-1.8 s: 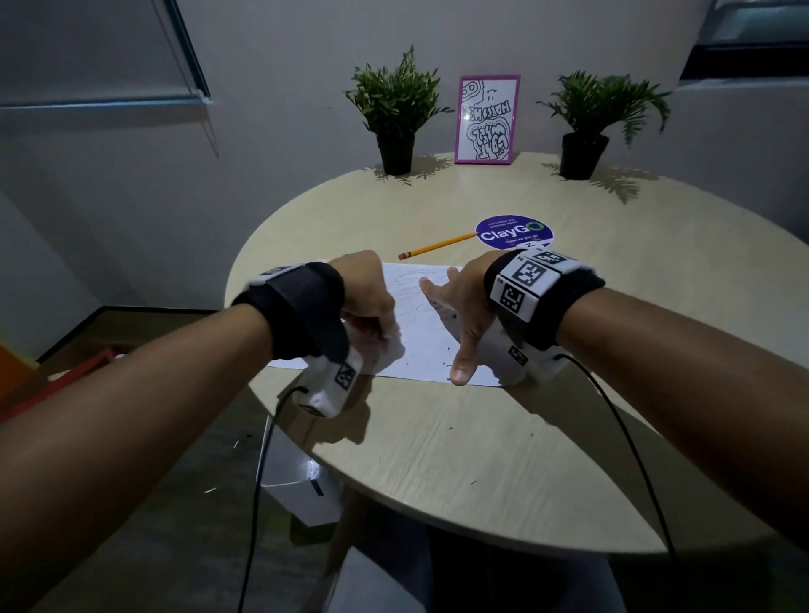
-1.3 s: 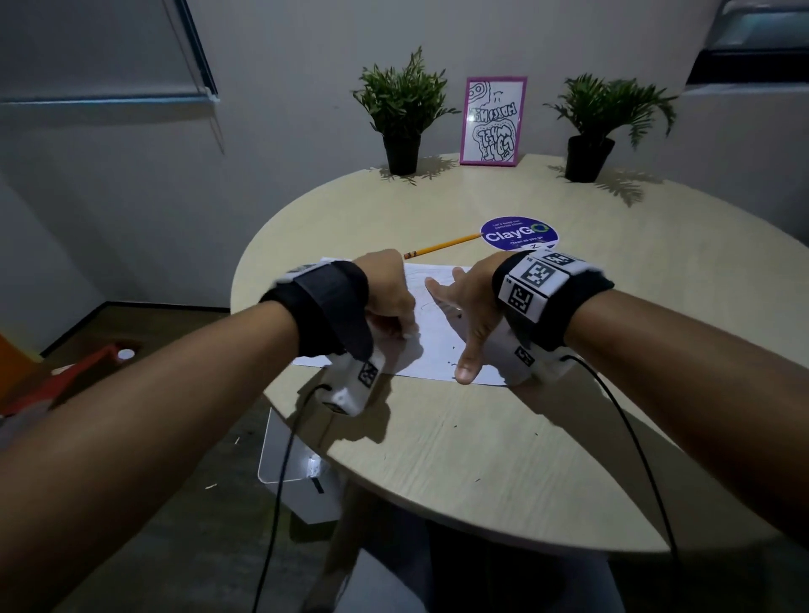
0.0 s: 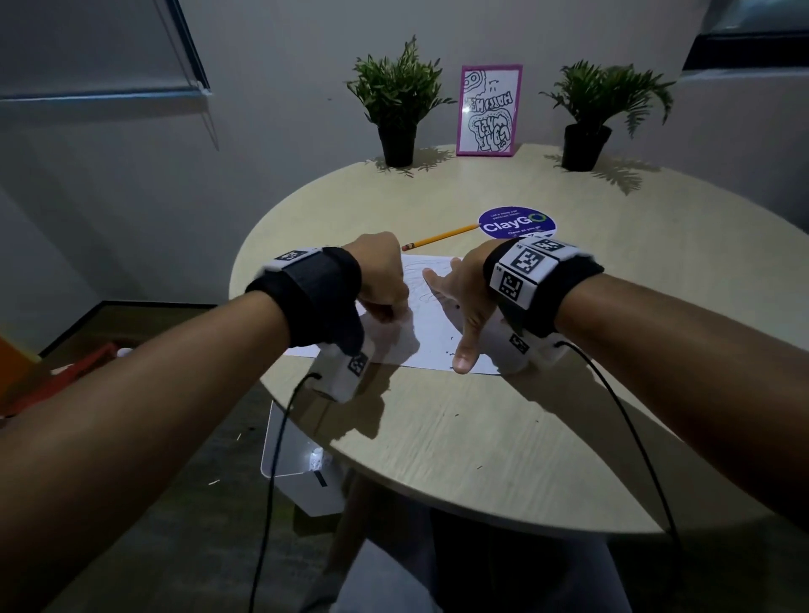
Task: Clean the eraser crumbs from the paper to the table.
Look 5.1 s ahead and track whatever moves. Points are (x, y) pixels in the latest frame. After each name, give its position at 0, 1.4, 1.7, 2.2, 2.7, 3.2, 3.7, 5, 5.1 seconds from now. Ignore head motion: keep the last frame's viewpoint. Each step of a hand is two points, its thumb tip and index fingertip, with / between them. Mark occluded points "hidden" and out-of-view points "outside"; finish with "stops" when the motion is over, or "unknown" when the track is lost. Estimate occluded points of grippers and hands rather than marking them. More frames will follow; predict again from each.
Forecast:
white sheet of paper: (411, 315) (425, 331) (418, 330) stops
small white eraser: hidden hidden (458, 282) (464, 294) (450, 320) (451, 323) (471, 290) (457, 298) (456, 300)
left hand: (407, 316)/(396, 310) (459, 291)/(455, 280) (452, 288)/(446, 276) (446, 347)/(457, 283) (445, 346)/(458, 289) (446, 348)/(456, 287) (446, 348)/(455, 276) (448, 350)/(451, 279) (445, 345)/(444, 307)
right hand: (458, 362)/(432, 261) (485, 351)/(498, 302) (457, 293)/(463, 274) (465, 296)/(463, 290) (448, 318)/(450, 313) (452, 321)/(460, 314) (468, 288)/(477, 284) (458, 294)/(463, 294) (441, 324)/(448, 319)

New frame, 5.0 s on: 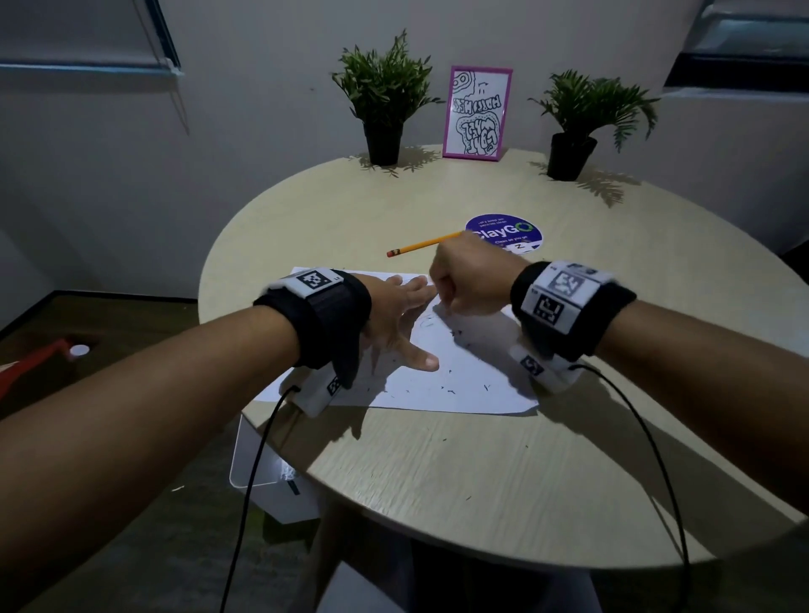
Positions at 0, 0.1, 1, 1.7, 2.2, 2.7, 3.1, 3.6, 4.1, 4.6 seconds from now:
small white eraser: (445, 311) (444, 314) (430, 340) hidden hidden (429, 325) (431, 329) (446, 306) (447, 300) (430, 312)
left hand: (435, 366)/(438, 290) (432, 362)/(430, 319) (435, 356)/(436, 302) (434, 363)/(430, 322) (428, 360)/(426, 317) (436, 362)/(437, 292) (438, 362)/(439, 298) (440, 363)/(435, 285) (434, 353)/(433, 279) (429, 352)/(433, 289)
right hand: (445, 307)/(450, 307) (428, 340)/(436, 334) (437, 337)/(441, 332) (432, 327)/(437, 326) (427, 333)/(431, 328) (434, 323)/(442, 318) (436, 325)/(445, 320) (448, 305)/(456, 302) (446, 301)/(454, 297) (433, 309)/(442, 307)

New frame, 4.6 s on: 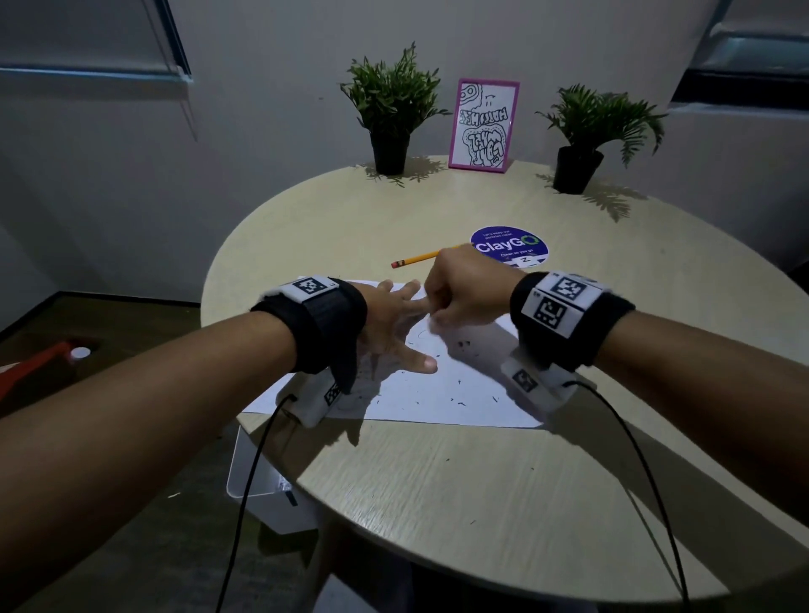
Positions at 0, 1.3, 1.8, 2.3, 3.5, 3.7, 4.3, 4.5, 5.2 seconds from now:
small white eraser: (435, 326) (444, 314) hidden hidden hidden hidden hidden (436, 333) (422, 343)
right hand: (437, 323)/(446, 322) (439, 307)/(447, 307) (434, 307)/(443, 299) (422, 327)/(436, 323) (417, 327)/(439, 317) (422, 315)/(440, 302) (430, 314)/(440, 310) (431, 328)/(447, 328) (423, 341)/(449, 333)

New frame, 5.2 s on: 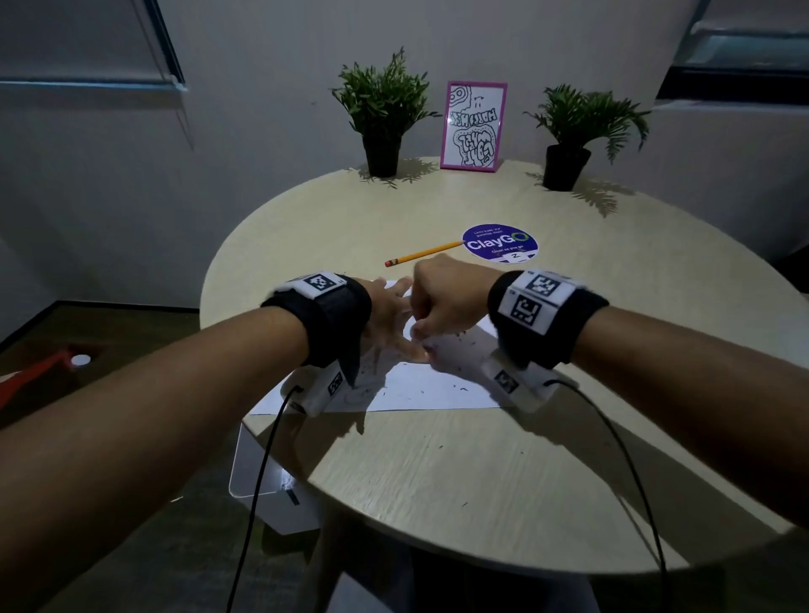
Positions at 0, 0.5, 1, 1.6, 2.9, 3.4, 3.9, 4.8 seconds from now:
small white eraser: (416, 337) (442, 340) (444, 333) (447, 323) (444, 367) (401, 364) (408, 347) hidden
left hand: (429, 360)/(431, 300) (432, 359)/(428, 287) (419, 387)/(437, 318) (421, 390)/(440, 301) (408, 379)/(428, 303) (393, 384)/(409, 330) (401, 390)/(419, 316) (410, 378)/(420, 298)
right hand: (417, 336)/(441, 327) (434, 332)/(449, 335) (423, 343)/(427, 332) (436, 323)/(449, 319) (440, 370)/(449, 365) (405, 356)/(405, 349) (405, 341)/(423, 340) (418, 317)/(437, 312)

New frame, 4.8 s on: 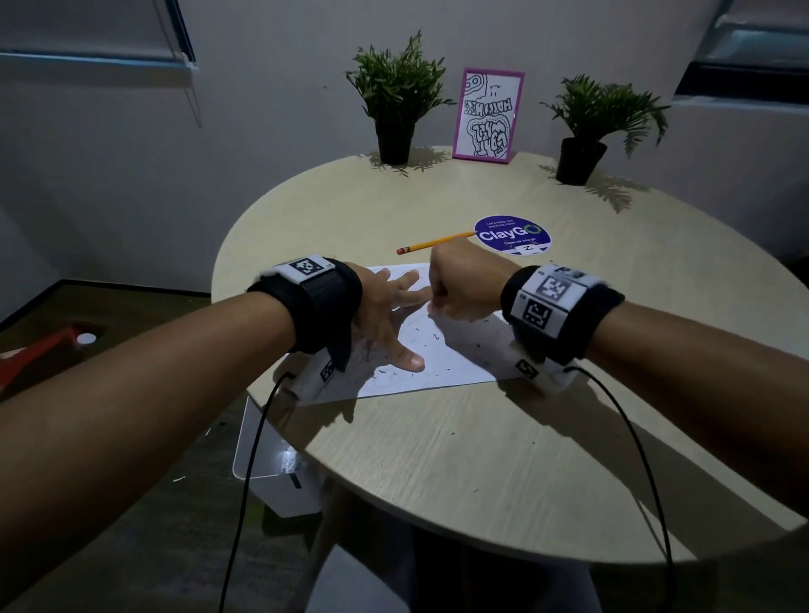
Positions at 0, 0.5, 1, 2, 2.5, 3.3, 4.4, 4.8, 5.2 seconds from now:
white sheet of paper: (404, 329) (404, 328) (403, 328) (405, 327) (405, 328) (404, 327) (404, 329) (413, 350) (411, 355)
small white eraser: hidden hidden hidden (417, 324) (430, 307) (447, 313) (435, 365) (482, 336) (498, 310)
left hand: (422, 365)/(432, 286) (414, 367)/(419, 298) (414, 373)/(415, 307) (416, 377)/(429, 300) (418, 379)/(437, 288) (417, 381)/(435, 286) (410, 386)/(436, 289) (417, 379)/(436, 301) (441, 350)/(450, 288)
right hand: (430, 305)/(450, 300) (424, 321)/(430, 312) (414, 335)/(417, 324) (414, 317)/(439, 307) (427, 303)/(444, 291) (438, 313)/(458, 304) (430, 364)/(453, 365) (477, 332)/(487, 328) (493, 312)/(502, 310)

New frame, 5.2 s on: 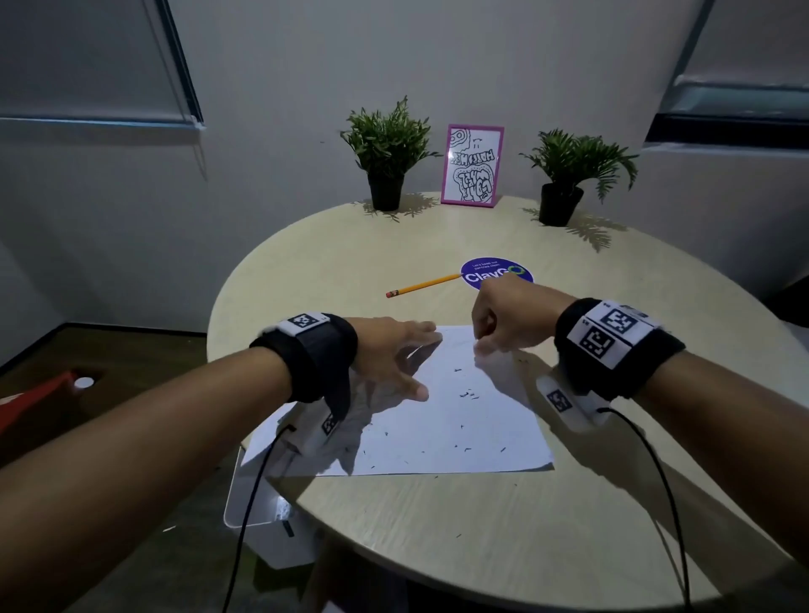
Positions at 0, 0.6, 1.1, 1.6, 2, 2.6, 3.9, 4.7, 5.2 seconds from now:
white sheet of paper: (398, 397) (377, 380) (364, 371) stops
small white eraser: (480, 351) (472, 376) (447, 400) (415, 387) (414, 384) (430, 419) (432, 421) (430, 426) (450, 415)
left hand: (427, 391)/(436, 329) (370, 376)/(415, 366) (415, 424)/(412, 351) (407, 428)/(430, 340) (408, 428)/(429, 341) (411, 433)/(426, 337) (408, 438)/(425, 335) stops
right hand: (476, 353)/(485, 351) (472, 373)/(474, 371) (448, 397)/(452, 394) (419, 380)/(417, 385) (413, 382)/(411, 382) (440, 417)/(435, 421) (430, 422)/(436, 420) (437, 423)/(427, 424) (449, 410)/(444, 410)

